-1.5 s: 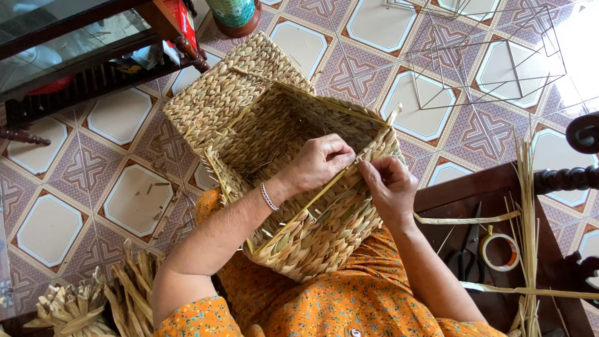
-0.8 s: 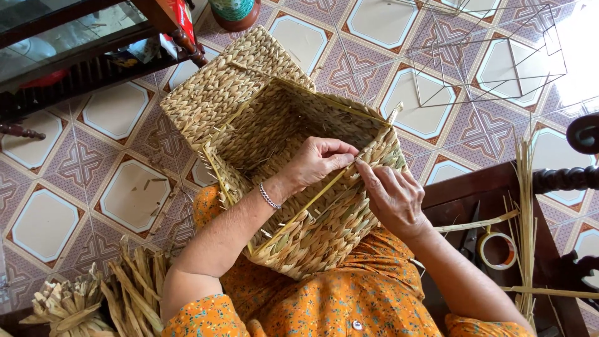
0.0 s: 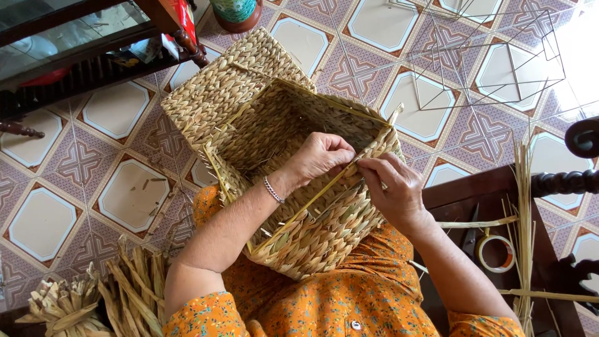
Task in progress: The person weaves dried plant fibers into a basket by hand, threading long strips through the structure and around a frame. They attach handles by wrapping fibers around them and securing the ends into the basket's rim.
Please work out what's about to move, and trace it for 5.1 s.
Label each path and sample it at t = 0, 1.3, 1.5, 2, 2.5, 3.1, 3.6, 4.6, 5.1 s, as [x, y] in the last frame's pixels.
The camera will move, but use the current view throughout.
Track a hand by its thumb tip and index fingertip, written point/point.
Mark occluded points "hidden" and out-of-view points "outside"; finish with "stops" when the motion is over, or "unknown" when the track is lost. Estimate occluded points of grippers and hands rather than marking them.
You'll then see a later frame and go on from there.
long dried fiber strip: [454, 225] [387, 204] [354, 220] [326, 178] [187, 99] [228, 121] [190, 114] [219, 142] [216, 111]
left hand: [352, 154]/[353, 155] [357, 162]/[349, 154] [366, 179]/[352, 159] [308, 136]/[317, 146] [195, 91]/[201, 97] [177, 97]/[171, 87] [161, 97]/[157, 95] [149, 99]/[204, 117] [340, 164]/[342, 164]
right hand: [362, 166]/[363, 161] [393, 215]/[398, 222] [359, 243]/[353, 231] [358, 163]/[365, 161] [361, 169]/[354, 165] [362, 177]/[350, 169] [364, 175]/[348, 168] [362, 181]/[356, 166] [367, 182]/[359, 167]

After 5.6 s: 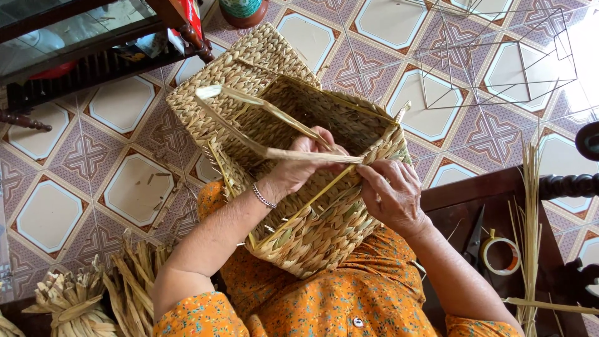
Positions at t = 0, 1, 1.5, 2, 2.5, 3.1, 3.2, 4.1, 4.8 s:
long dried fiber strip: [204, 95] [276, 98] [258, 93] [311, 104] [389, 228] [397, 244] [398, 242] [378, 222] [323, 174]
left hand: [338, 154]/[333, 143] [349, 158]/[353, 149] [346, 161]/[354, 160] [350, 160]/[353, 157] [352, 164]/[353, 159] [369, 158]/[354, 162] [367, 160]/[356, 163] [352, 172]/[349, 168] [291, 134]/[298, 141]
right hand: [369, 181]/[362, 165] [365, 185]/[359, 169] [360, 176]/[369, 166] [371, 211]/[377, 210] outside/[436, 304] [444, 335]/[447, 331] [442, 301]/[447, 306] [374, 223]/[384, 239] [365, 174]/[363, 160]

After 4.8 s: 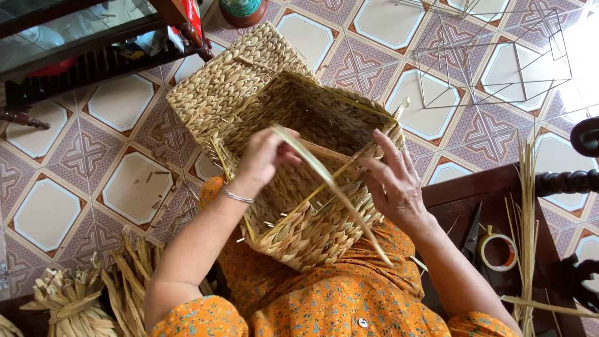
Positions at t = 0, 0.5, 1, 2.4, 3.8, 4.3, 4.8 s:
long dried fiber strip: [323, 173] [257, 128] [239, 133] [265, 79] [397, 239] [400, 242] [389, 225]
left hand: [291, 132]/[298, 140] [187, 95]/[186, 95] [136, 111]/[134, 102] [352, 156]/[355, 149] [348, 155]/[353, 154] [355, 167]/[357, 161] [358, 157]/[350, 149]
right hand: [365, 173]/[364, 158] [363, 178]/[359, 165] [365, 179]/[362, 161] [368, 179]/[366, 163] [451, 333]/[457, 330] outside [370, 193]/[375, 190]

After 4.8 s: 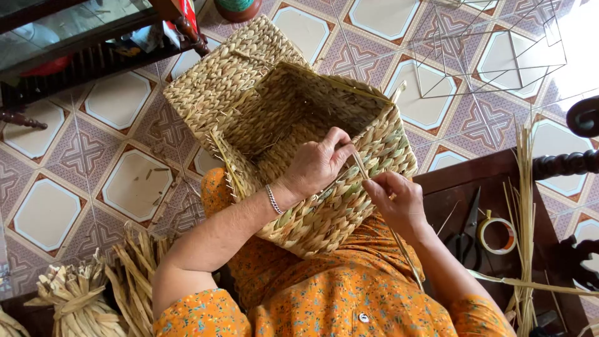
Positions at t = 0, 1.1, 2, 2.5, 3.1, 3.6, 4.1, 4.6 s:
open woven rectangular basket: [310, 159] [309, 157] [309, 155] [315, 160] [313, 136] [321, 130] [314, 131] [309, 128]
long dried fiber strip: [386, 215] [289, 200] [347, 166] [359, 182] [375, 167] [427, 160] [435, 213] [343, 160]
left hand: [354, 147]/[346, 140] [274, 147]/[271, 167] [298, 208]/[296, 197] [317, 204]/[316, 206] [348, 196]/[345, 195] [356, 181]/[358, 167] [389, 175]/[386, 135] [318, 143]/[317, 148]
right hand: [367, 184]/[372, 181] [340, 192]/[333, 168] [358, 176]/[354, 183] [381, 171]/[385, 181] [405, 144]/[409, 155] [458, 182]/[456, 200] [483, 311]/[482, 293] [377, 152]/[367, 137]

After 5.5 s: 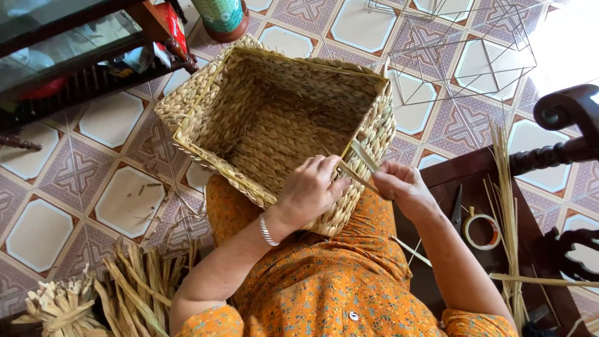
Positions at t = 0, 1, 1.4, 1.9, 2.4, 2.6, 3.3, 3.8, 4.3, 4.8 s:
long dried fiber strip: [363, 168] [413, 202] [339, 137] [336, 176] [311, 150] [355, 148] [364, 165] [419, 184] [444, 61] [317, 88]
left hand: [348, 181]/[337, 160] [361, 170]/[352, 139] [313, 145]/[311, 154] [318, 173]/[309, 169] [253, 111]/[272, 149] [337, 165]/[329, 155] [343, 166]/[342, 161] [344, 165]/[343, 147] [337, 155]/[332, 148] [335, 165]/[325, 169]
right hand: [382, 172]/[382, 181] [463, 266]/[469, 237] [419, 138]/[442, 133] [349, 157]/[339, 142] [358, 152]/[357, 160] [353, 157]/[356, 158] [361, 179]/[371, 184] [446, 218]/[462, 214] unknown

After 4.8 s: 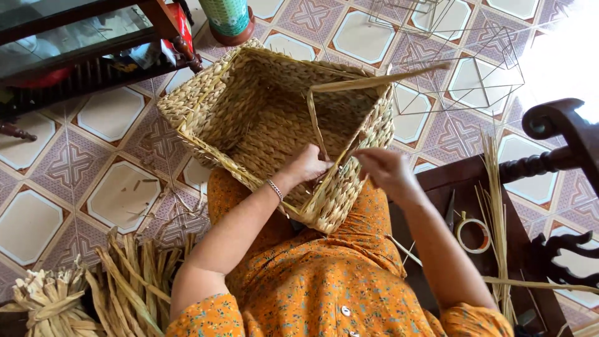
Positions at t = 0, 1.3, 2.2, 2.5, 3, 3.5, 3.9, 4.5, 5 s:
long dried fiber strip: [323, 89] [390, 191] [306, 101] [268, 122] [293, 157] [320, 149] [353, 161] [395, 182] [237, 146]
left hand: [335, 165]/[326, 168] [341, 157]/[343, 147] [311, 148]/[315, 145] [255, 116]/[258, 115] [268, 139]/[252, 120] [346, 164]/[343, 151] [344, 163]/[345, 149] [354, 166]/[347, 152] [329, 166]/[331, 162]
right hand: [363, 156]/[358, 150] [392, 229]/[409, 219] [388, 142]/[388, 139] [357, 157]/[349, 146] [347, 160]/[339, 154] [353, 165]/[358, 168] [355, 177]/[369, 190] [422, 209]/[422, 193] [308, 151]/[294, 147]

